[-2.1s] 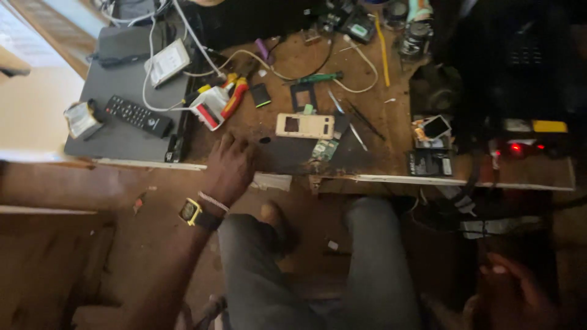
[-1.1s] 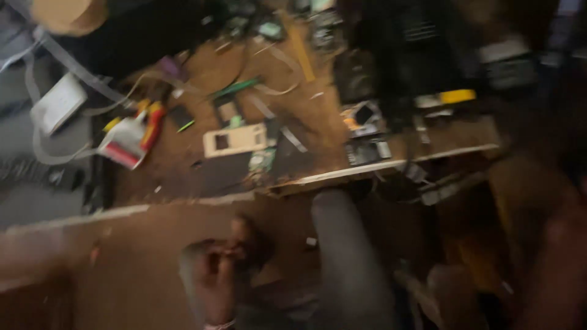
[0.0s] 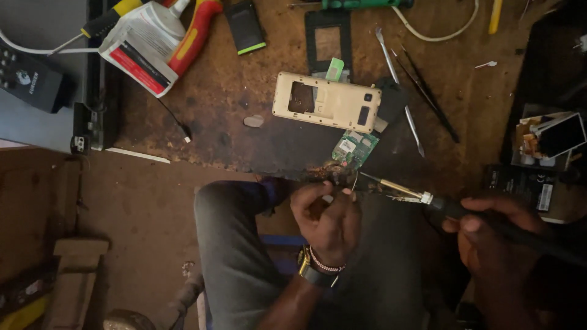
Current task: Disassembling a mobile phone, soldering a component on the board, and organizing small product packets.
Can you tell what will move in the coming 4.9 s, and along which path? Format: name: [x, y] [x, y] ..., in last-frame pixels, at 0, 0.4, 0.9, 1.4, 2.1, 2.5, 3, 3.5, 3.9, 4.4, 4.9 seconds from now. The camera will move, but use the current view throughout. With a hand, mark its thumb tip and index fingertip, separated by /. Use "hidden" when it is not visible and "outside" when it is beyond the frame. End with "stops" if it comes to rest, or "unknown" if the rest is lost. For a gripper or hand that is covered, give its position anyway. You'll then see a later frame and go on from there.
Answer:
short piece of solder wire: [355, 182] [352, 181] [353, 181] [352, 182] [223, 131] stops
left hand: [346, 190]/[342, 193] [340, 193]/[336, 192] [344, 191]/[343, 192] [345, 191]/[343, 194] [216, 147]/[215, 148] [270, 174]/[266, 182] [353, 184]/[346, 181] [340, 193]/[335, 194] [195, 221]/[196, 223] [92, 249]/[99, 251] [94, 237]/[98, 247]
right hand: [469, 218]/[470, 204] [461, 218]/[461, 203] [458, 219]/[460, 203] [457, 221]/[462, 204] [454, 217]/[459, 202] [454, 217]/[457, 201] [451, 218]/[455, 200] [450, 218]/[457, 202] [453, 218]/[459, 200] stops

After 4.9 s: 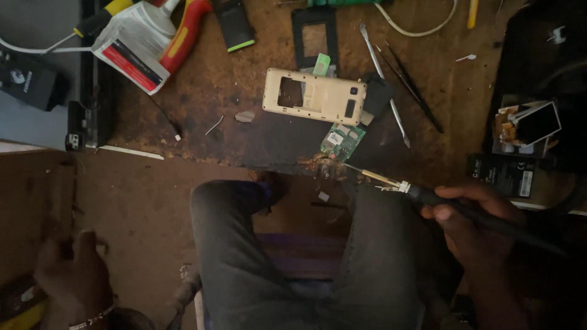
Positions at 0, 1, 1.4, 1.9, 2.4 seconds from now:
black-handled soldering iron: [433, 199] [436, 196] [432, 193] [434, 195] [441, 207]
left hand: [87, 234]/[91, 243] [229, 209]/[212, 209] [303, 192]/[300, 177] [294, 187]/[295, 172] [284, 179]/[291, 171]
right hand: [440, 207]/[444, 191] [442, 204]/[446, 190] [439, 204]/[444, 186] [444, 205]/[447, 189] [455, 214]/[458, 202]

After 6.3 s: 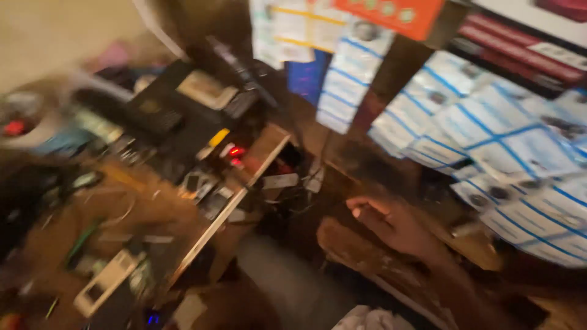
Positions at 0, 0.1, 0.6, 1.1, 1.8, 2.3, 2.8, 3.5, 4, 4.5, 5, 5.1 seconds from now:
black tweezers: [157, 218] [157, 218] [157, 218] [164, 210] [351, 202] outside outside outside outside outside [566, 179] [557, 176]
white and blue sheet of ORIGINAL parts packets: [477, 124] [477, 124] [477, 124] [477, 124] [477, 124] [510, 138] [560, 142] [513, 142] [520, 158] [495, 141] [497, 123] [499, 122]
left hand: [201, 318]/[187, 298] [198, 304]/[180, 283] [164, 324]/[141, 316] [169, 327]/[143, 317] [462, 291]/[482, 288] [518, 162]/[495, 153] [550, 140]/[499, 85] [491, 156]/[469, 146] [513, 189]/[489, 155] [506, 175]/[491, 157] [489, 162]/[484, 149] [491, 161]/[485, 152]
right hand: [354, 211]/[346, 201] [339, 215]/[331, 204] [175, 230]/[184, 225] [161, 226]/[156, 223] [492, 279]/[474, 262] outside outside outside outside outside outside outside

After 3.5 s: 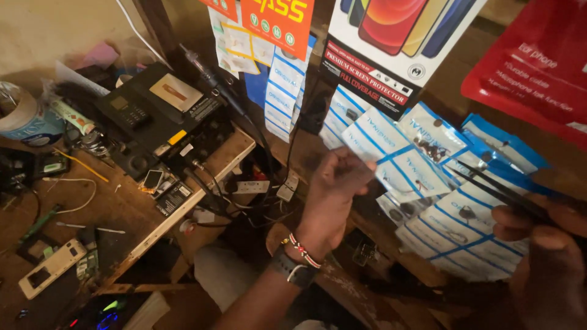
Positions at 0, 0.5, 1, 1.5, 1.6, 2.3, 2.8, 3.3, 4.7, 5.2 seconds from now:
black tweezers: [504, 192] [503, 198] [464, 206] [433, 187] [431, 185] [419, 174] [420, 165] [415, 162] [420, 170] [438, 174]
white and blue sheet of ORIGINAL parts packets: [393, 154] [390, 167] [368, 151] [362, 135] [360, 133] [360, 130] [359, 128] [360, 131] [363, 136] [360, 137]
left hand: [371, 165]/[360, 156] [377, 194]/[369, 164] [368, 182]/[369, 165] [353, 168]/[353, 157] [351, 167]/[352, 160] [353, 164]/[352, 153] [353, 165]/[349, 145] [353, 165]/[349, 148] [358, 175]/[353, 156] [355, 177]/[358, 152]
right hand: [553, 227]/[555, 208] [548, 229]/[534, 194] [495, 241]/[468, 223] [464, 222]/[454, 189] [467, 214]/[452, 183] [409, 249]/[440, 169] [485, 211]/[443, 156] [505, 159]/[433, 140] [461, 167]/[434, 148] [487, 186]/[458, 158]

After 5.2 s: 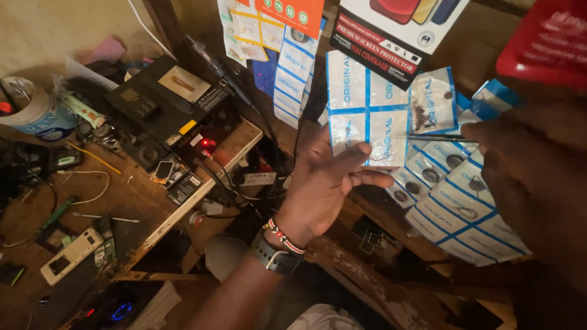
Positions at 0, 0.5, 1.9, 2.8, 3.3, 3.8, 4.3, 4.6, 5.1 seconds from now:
black tweezers: [451, 138] [443, 147] [426, 126] [431, 121] [426, 122] [427, 121] [422, 123] [427, 124] [430, 127]
white and blue sheet of ORIGINAL parts packets: [373, 109] [374, 115] [376, 100] [379, 98] [380, 98] [383, 100] [376, 108] [379, 118] [382, 121]
left hand: [369, 148]/[371, 125] [384, 160]/[370, 136] [370, 136]/[363, 125] [374, 139]/[366, 122] [372, 136]/[364, 122] [375, 137]/[370, 130] [391, 158]/[385, 138] [397, 168]/[393, 153] [406, 171]/[404, 182]
right hand: [498, 150]/[469, 124] [489, 153]/[464, 128] [469, 124]/[430, 107] [463, 117]/[439, 108] [468, 115]/[432, 104] [489, 134]/[432, 105] [481, 121]/[423, 105] [481, 111]/[426, 101] [485, 104]/[428, 107]

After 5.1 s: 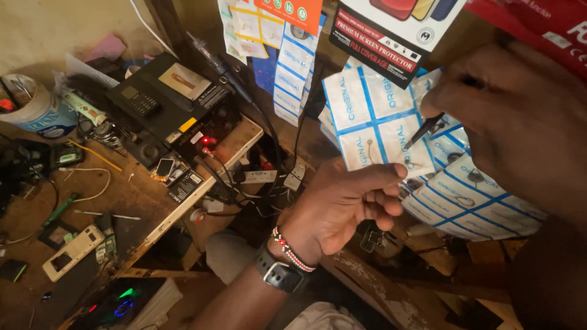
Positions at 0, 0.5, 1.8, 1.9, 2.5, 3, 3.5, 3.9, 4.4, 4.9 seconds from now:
black tweezers: [427, 126] [424, 124] [415, 130] [415, 130] [418, 123] [419, 123] [420, 117] [421, 118] [417, 116] [411, 130]
white and blue sheet of ORIGINAL parts packets: [379, 120] [375, 121] [373, 111] [373, 110] [373, 105] [373, 102] [373, 98] stops
left hand: [402, 171]/[401, 182] [384, 159]/[393, 184] [378, 160]/[381, 174] [376, 160]/[381, 167] [382, 155]/[384, 156] [377, 145]/[385, 157] [373, 140]/[381, 150] [369, 134]/[374, 144] [373, 133]/[373, 139] [373, 135]/[361, 118]
right hand: [482, 103]/[425, 106] [476, 112]/[425, 102] [467, 115]/[417, 110] [473, 115]/[416, 111] [470, 109]/[421, 101] [477, 108]/[422, 98] [477, 123]/[426, 99] [477, 126]/[433, 99] [460, 113]/[426, 92] [435, 149]/[422, 111]

